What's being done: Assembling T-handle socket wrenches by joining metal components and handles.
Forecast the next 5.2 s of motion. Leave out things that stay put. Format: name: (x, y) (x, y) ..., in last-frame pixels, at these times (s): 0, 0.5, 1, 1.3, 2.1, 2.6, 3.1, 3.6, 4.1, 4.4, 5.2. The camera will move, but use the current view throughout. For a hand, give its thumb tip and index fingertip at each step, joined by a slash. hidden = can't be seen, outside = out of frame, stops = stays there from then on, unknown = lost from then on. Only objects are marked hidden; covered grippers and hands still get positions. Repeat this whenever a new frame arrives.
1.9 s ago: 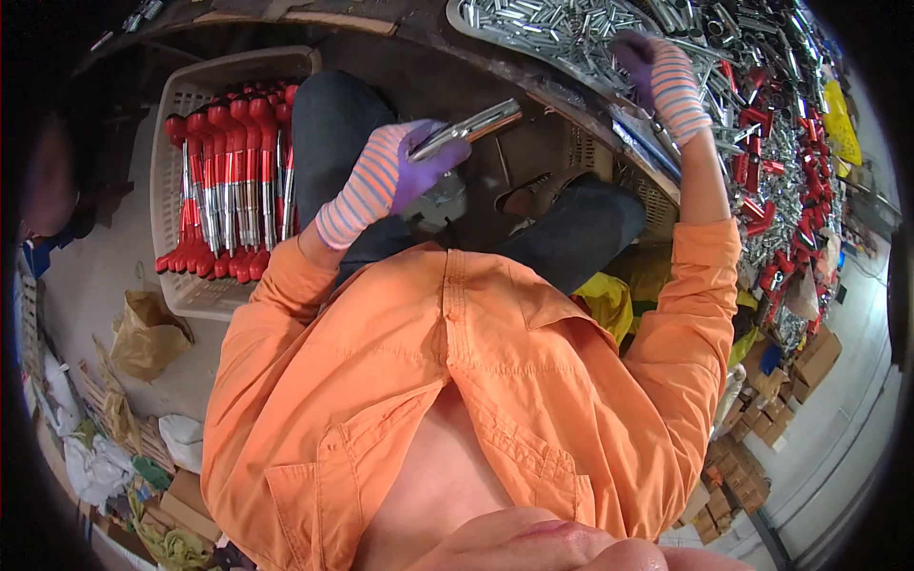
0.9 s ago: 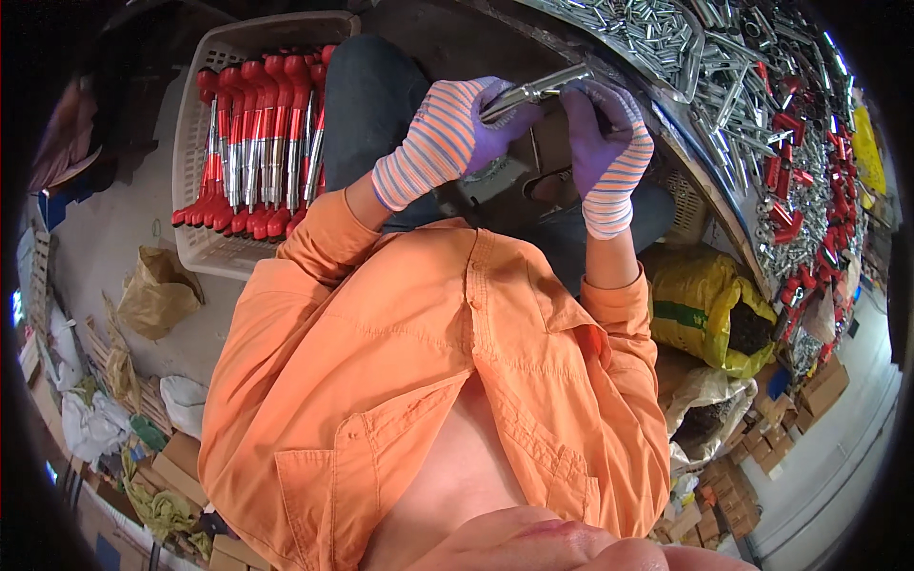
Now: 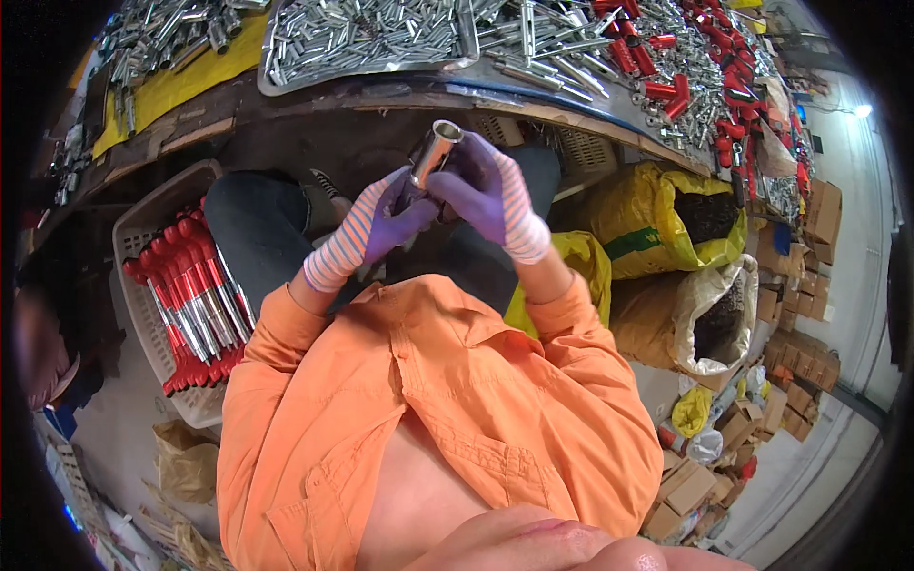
chrome tube wrench shaft: (433, 157) (427, 161) (428, 194) (369, 196) (380, 234) (390, 239) (397, 236) (417, 264) (318, 208) (311, 215) (303, 217)
red cylindrical sleeve: (623, 57) (602, 88) (487, 161) (389, 167) (405, 221) (402, 215) (413, 213) (444, 222) (313, 179) (302, 187) (295, 189)
red plastic wrench handle: hidden hidden hidden hidden hidden hidden hidden (463, 236) (364, 208) (356, 210) (350, 212)
small coil spring: hidden hidden hidden hidden (438, 181) (417, 189) (431, 181) (468, 181) hidden hidden hidden
left hand: (429, 204)/(431, 191) (430, 190)/(428, 166) (438, 212)/(436, 198) (413, 199)/(406, 174) (414, 234)/(406, 220) (419, 237)/(413, 232) (428, 238)/(415, 242) (460, 269)/(461, 247) (330, 197)/(331, 194) (322, 200)/(323, 202) (318, 195)/(319, 197)
right hand: (460, 156)/(459, 128) (585, 95)/(585, 76) (458, 161)/(469, 158) (368, 148)/(372, 137) (427, 204)/(405, 191) (536, 275)/(550, 260) (546, 287)/(549, 285) (477, 253)/(491, 210) (401, 201)/(399, 193) (384, 213)/(384, 208) (386, 232)/(384, 238)

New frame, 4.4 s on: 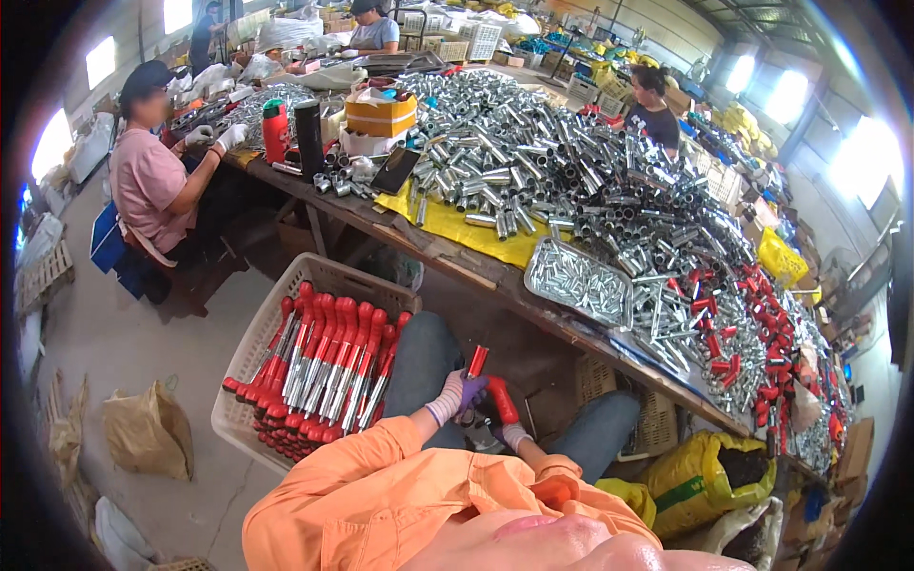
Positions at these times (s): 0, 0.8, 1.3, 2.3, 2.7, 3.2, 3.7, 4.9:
red cylindrical sleeve: (477, 361) (470, 360) (479, 359) (516, 415) (510, 413) (506, 415) (510, 425) (507, 433)
left hand: (485, 379)/(482, 381) (482, 375)/(479, 377) (488, 379)/(485, 379) (504, 418)/(511, 401) (502, 423)/(509, 403) (497, 424)/(504, 408) stops
right hand: (498, 423)/(496, 421) (500, 434)/(492, 438) (515, 436)/(517, 431) (469, 425)/(471, 413) (464, 423)/(466, 411) (462, 432)/(463, 422) (457, 435)/(456, 423) (466, 433)/(465, 422)

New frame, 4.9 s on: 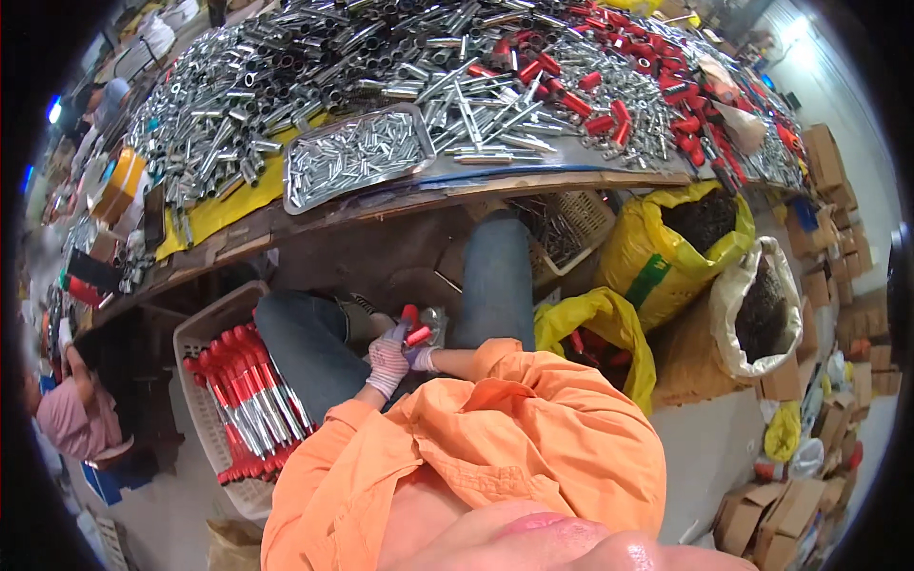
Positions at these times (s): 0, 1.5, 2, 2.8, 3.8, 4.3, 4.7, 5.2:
red cylindrical sleeve: (418, 335) (369, 294) (362, 299) (372, 310) stops
left hand: (405, 341)/(402, 320) (380, 306)/(378, 309) (383, 307)/(383, 312) (392, 316)/(390, 319) stops
right hand: (390, 359)/(385, 347) (540, 252)/(536, 245) (602, 166)/(621, 162) (447, 101)/(440, 101) (451, 125)/(443, 112) (419, 151)/(446, 74) (429, 144)/(465, 97) (437, 132)/(476, 97)

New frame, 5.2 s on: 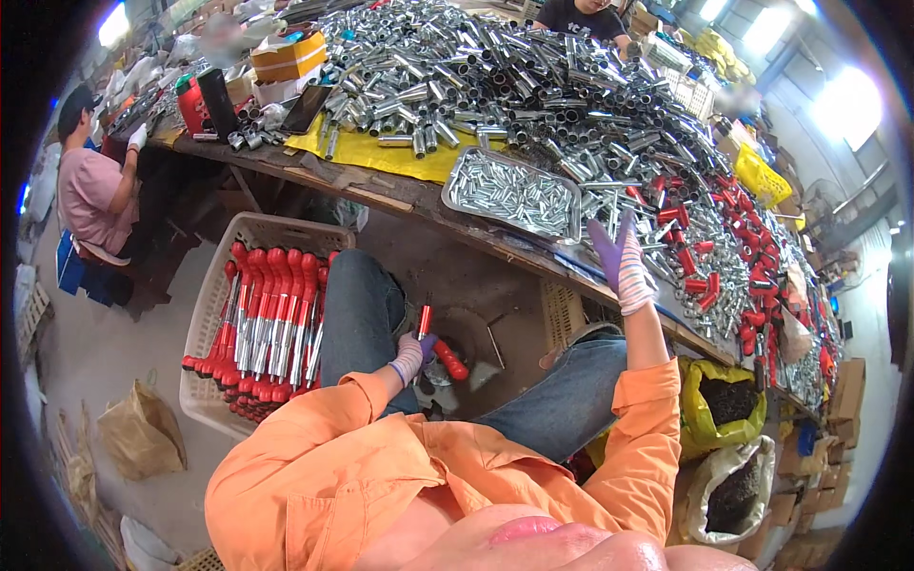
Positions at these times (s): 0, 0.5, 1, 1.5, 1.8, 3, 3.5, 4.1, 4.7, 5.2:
right hand: (585, 221)/(620, 210) (585, 224)/(616, 214) (579, 229)/(614, 210) (581, 228)/(613, 212) (581, 223)/(607, 210) (610, 217)/(590, 214) (585, 221)/(647, 182) (697, 257)/(703, 271) (601, 172)/(655, 132) (625, 169)/(622, 164)

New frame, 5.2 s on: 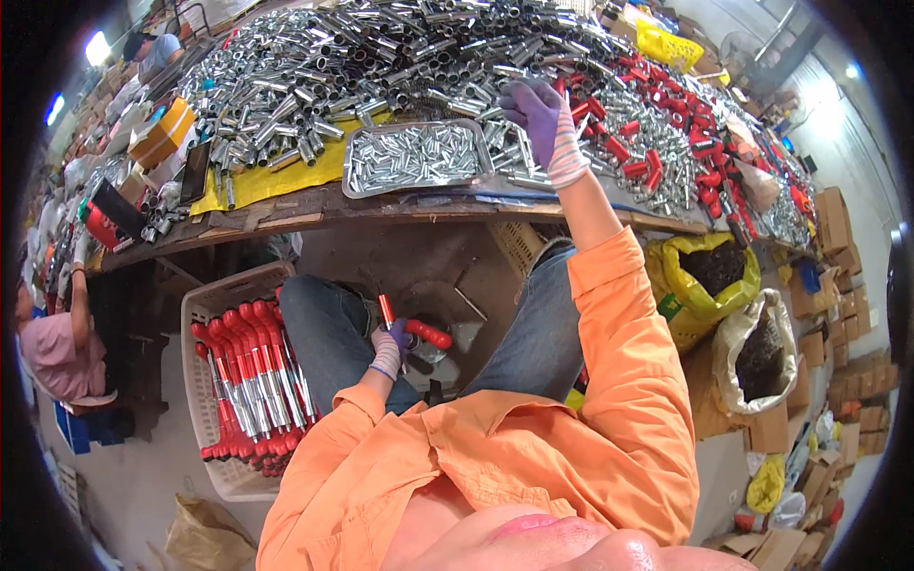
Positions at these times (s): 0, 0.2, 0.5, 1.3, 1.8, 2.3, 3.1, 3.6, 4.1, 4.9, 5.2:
right hand: (517, 86)/(513, 83) (518, 89)/(530, 77) (501, 109)/(505, 100) (547, 64)/(547, 80) (512, 74)/(593, 31) (538, 77)/(542, 104) (624, 380)/(625, 364) (664, 252)/(662, 286) (506, 135)/(511, 104) (492, 130)/(476, 131) (493, 134)/(479, 138)

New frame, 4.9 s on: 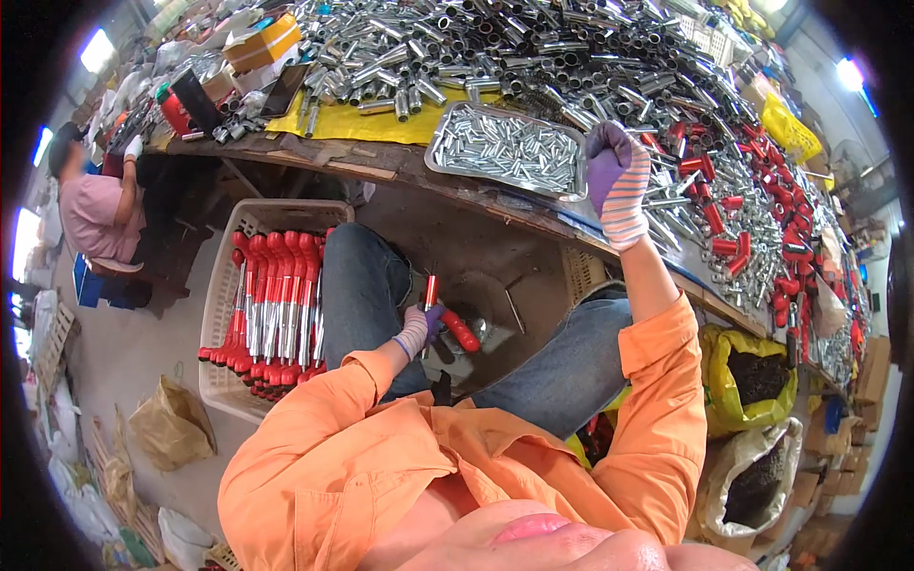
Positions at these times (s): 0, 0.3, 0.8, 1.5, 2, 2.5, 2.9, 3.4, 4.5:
chrome tube wrench shaft: (428, 311) (430, 310) (450, 303) (447, 301) (444, 302) (444, 303) (442, 303) (444, 302) (437, 306)
red cylindrical sleeve: (431, 290) (432, 288) (454, 284) (448, 281) stops
red plastic wrench handle: (460, 330) (462, 330) (478, 325) (472, 323) stops
left hand: (442, 308)/(439, 311) (446, 307)/(441, 308) (438, 307)/(435, 310) (460, 298)/(456, 303) (456, 300)/(450, 304) (458, 297)/(453, 302) (456, 299)/(450, 302) stops
right hand: (596, 149)/(580, 144) (597, 153)/(581, 153) (556, 136)/(558, 152) (650, 135)/(631, 122) (600, 157)/(585, 160) (566, 134)/(611, 87) (639, 133)/(633, 115) (605, 150)/(595, 124) (570, 177)/(582, 148)

